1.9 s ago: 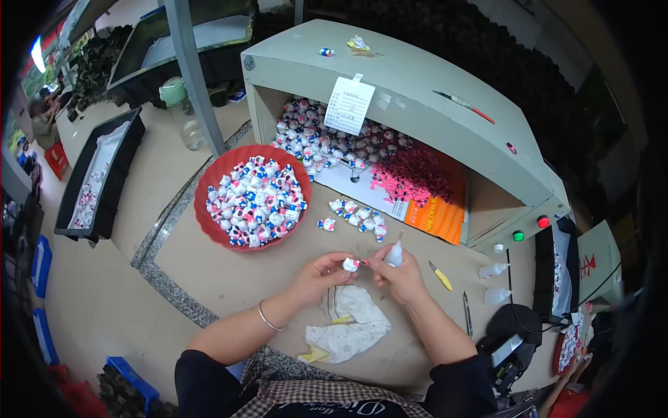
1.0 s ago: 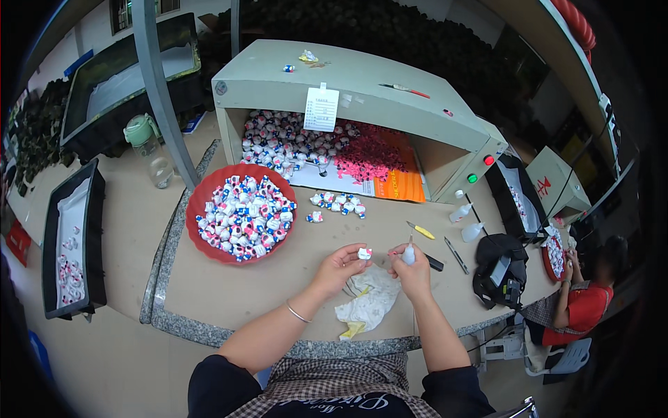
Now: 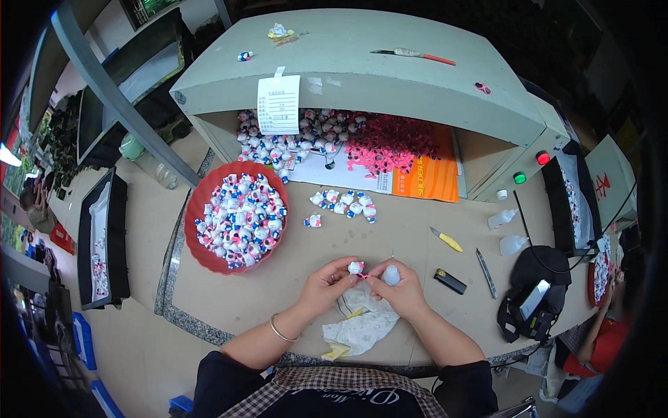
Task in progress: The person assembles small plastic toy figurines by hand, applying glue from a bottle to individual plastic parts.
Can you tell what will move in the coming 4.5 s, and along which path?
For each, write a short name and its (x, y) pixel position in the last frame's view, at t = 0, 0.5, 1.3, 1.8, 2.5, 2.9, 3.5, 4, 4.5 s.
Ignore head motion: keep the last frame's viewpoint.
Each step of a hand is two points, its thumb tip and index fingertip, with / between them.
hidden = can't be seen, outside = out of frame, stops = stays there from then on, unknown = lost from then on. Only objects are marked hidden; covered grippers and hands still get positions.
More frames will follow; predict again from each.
clear glue bottle with needle tip: (391, 274) (385, 270) (401, 259) (405, 256) (396, 271) stops
white cat figurine: (313, 220) (313, 220) (313, 220) (341, 263) (346, 261) stops
left hand: (354, 279)/(357, 258) (352, 281)/(357, 263) (303, 242)/(302, 221) (343, 269)/(345, 254) (343, 271)/(346, 251) (344, 272)/(347, 252) (344, 272)/(347, 252) stops
right hand: (369, 279)/(373, 275) (365, 277)/(368, 274) (386, 264)/(392, 247) (400, 260)/(405, 241) (398, 274)/(399, 264) stops

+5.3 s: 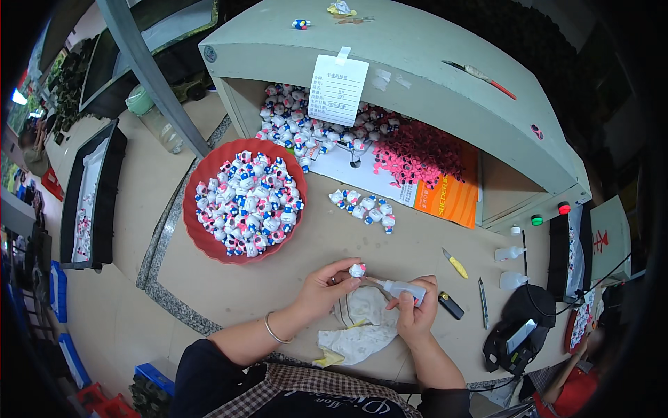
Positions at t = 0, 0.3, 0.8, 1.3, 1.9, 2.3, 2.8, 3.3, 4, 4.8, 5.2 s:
clear glue bottle with needle tip: (405, 292) (424, 272) (404, 185) (405, 276) (412, 289) (399, 297) (365, 313) (402, 295) (396, 284) (390, 296) (386, 294)
white cat figurine: (357, 271) (358, 272) (358, 272) (366, 279) (368, 290) (369, 295) (320, 243) (345, 265) (347, 267) (364, 283) (362, 286)
small pink plastic part: hidden hidden hidden (379, 267) (387, 279) (377, 295) (362, 289) (381, 285) (392, 273) (366, 291) (362, 291)
left hand: (356, 282)/(358, 260) (357, 283)/(360, 261) (356, 284)/(360, 263) (361, 289)/(370, 267) (362, 298)/(374, 277) (361, 306)/(375, 284) (317, 254)/(318, 230) (342, 278)/(348, 257) (342, 276)/(348, 255) (358, 295)/(365, 274) (355, 295)/(364, 276)
right hand: (405, 292)/(408, 287) (422, 278)/(427, 273) (401, 187)/(409, 181) (385, 278)/(390, 274) (389, 284)/(391, 278) (382, 290)/(387, 284) (372, 308)/(366, 299) (391, 292)/(394, 283) (396, 288)/(400, 276) (371, 298)/(373, 293) (369, 293)/(374, 289)

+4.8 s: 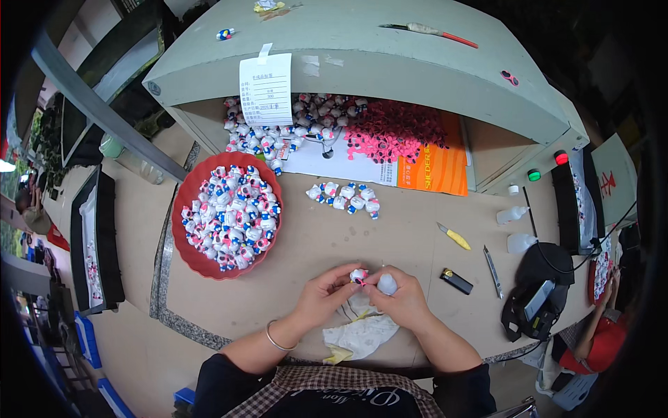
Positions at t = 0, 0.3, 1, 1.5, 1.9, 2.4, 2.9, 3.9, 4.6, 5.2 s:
clear glue bottle with needle tip: (387, 283) (384, 281) (379, 284) (402, 260) (410, 257) (420, 273) (399, 281) stops
white cat figurine: (314, 192) (314, 192) (314, 192) (314, 192) (328, 212) (346, 269) (347, 266) (345, 267) (348, 267) (351, 268)
left hand: (354, 287)/(358, 265) (352, 288)/(358, 267) (346, 284)/(355, 267) (322, 226)/(313, 201) (332, 221)/(329, 203) (346, 278)/(350, 256) (342, 275)/(346, 254) (342, 276)/(344, 255) (348, 279)/(349, 257) (351, 279)/(351, 257)
right hand: (367, 289)/(369, 283) (366, 284)/(370, 278) (360, 285)/(365, 275) (389, 266)/(396, 242) (399, 260)/(407, 242) (419, 276)/(422, 260) (399, 283)/(402, 274) (396, 283)/(404, 275) stops

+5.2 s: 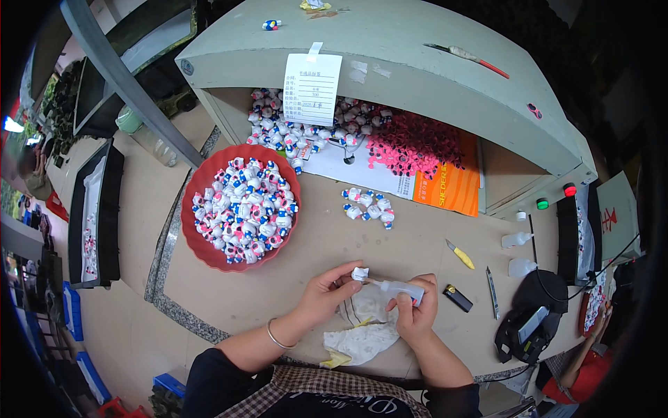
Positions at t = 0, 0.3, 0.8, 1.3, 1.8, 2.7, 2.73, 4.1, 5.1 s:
clear glue bottle with needle tip: (403, 292) (402, 296) (435, 264) (434, 171) (436, 267) (392, 284) (391, 286) (413, 268) (403, 286)
white cat figurine: (353, 211) (353, 211) (353, 211) (353, 211) (353, 211) (353, 211) (353, 211) (356, 223) (353, 268)
small pink plastic part: hidden hidden hidden hidden (403, 264) (360, 285) (361, 285) hidden hidden
left hand: (358, 285)/(361, 263) (355, 286)/(357, 262) (357, 288)/(360, 266) (356, 286)/(359, 264) (356, 286)/(360, 264) (353, 288)/(361, 271) (353, 286)/(361, 270) (356, 230)/(357, 216) (346, 274)/(353, 256)
right hand: (400, 293)/(407, 285) (398, 296)/(407, 290) (426, 268)/(434, 261) (430, 176)/(438, 171) (410, 267)/(414, 264) (367, 286)/(369, 278) (367, 287)/(370, 277) (402, 269)/(412, 251) (403, 289)/(407, 279)

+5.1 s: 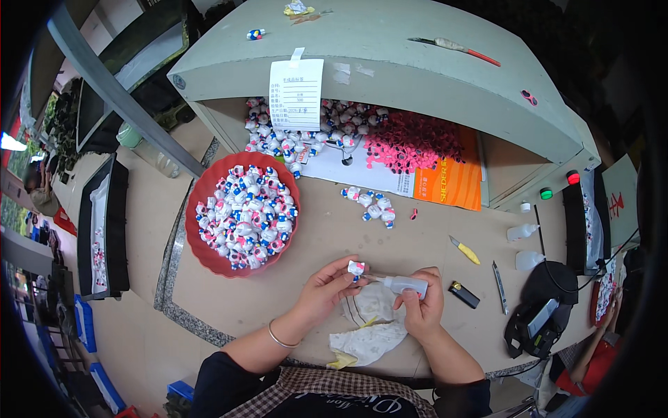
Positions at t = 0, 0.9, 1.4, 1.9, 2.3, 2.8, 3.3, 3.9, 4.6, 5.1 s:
clear glue bottle with needle tip: (406, 285) (406, 285) (407, 286) (405, 287) (403, 285) (402, 287) (402, 289) (432, 265) (436, 256) (396, 282)
small pink plastic part: (414, 213) (414, 213) (414, 213) (414, 213) (414, 213) (414, 213) (414, 213) (414, 213) (414, 251) (366, 284)
left hand: (348, 275)/(355, 257) (348, 276)/(356, 259) (348, 276)/(354, 258) (351, 278)/(356, 259) (353, 280)/(358, 260) (353, 279)/(358, 259) (353, 279)/(357, 259) (352, 280)/(357, 261) (353, 281)/(357, 261) (358, 288)/(363, 267)
right hand: (406, 288)/(410, 278) (403, 288)/(409, 279) (405, 288)/(411, 280) (404, 288)/(409, 281) (401, 286)/(407, 279) (401, 288)/(407, 280) (400, 290)/(407, 283) (423, 265)/(430, 257) (415, 257)/(417, 252) (372, 287)/(376, 284)

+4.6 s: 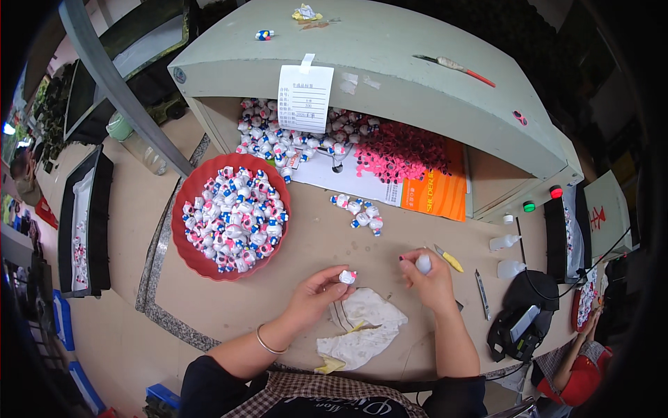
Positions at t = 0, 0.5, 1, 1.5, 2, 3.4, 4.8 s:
clear glue bottle with needle tip: (424, 263) (385, 288) (381, 290) (378, 294) (393, 278) (395, 286) (396, 292)
white cat figurine: (340, 200) (340, 200) (340, 200) (340, 200) (340, 200) (347, 278) (345, 277)
small pink plastic part: (402, 258) (356, 290) (357, 287) (356, 291) hidden hidden hidden
left hand: (341, 286)/(346, 267) (347, 294)/(352, 273) (345, 291)/(354, 274) (344, 294)/(354, 279) (276, 248)/(280, 227) (343, 285)/(349, 266) (341, 287)/(344, 266)
right hand: (403, 265)/(404, 260) (361, 293)/(364, 290) (358, 294)/(360, 281) (357, 296)/(364, 288) (376, 283)/(383, 263) (394, 292)/(399, 280) (393, 294)/(400, 286)

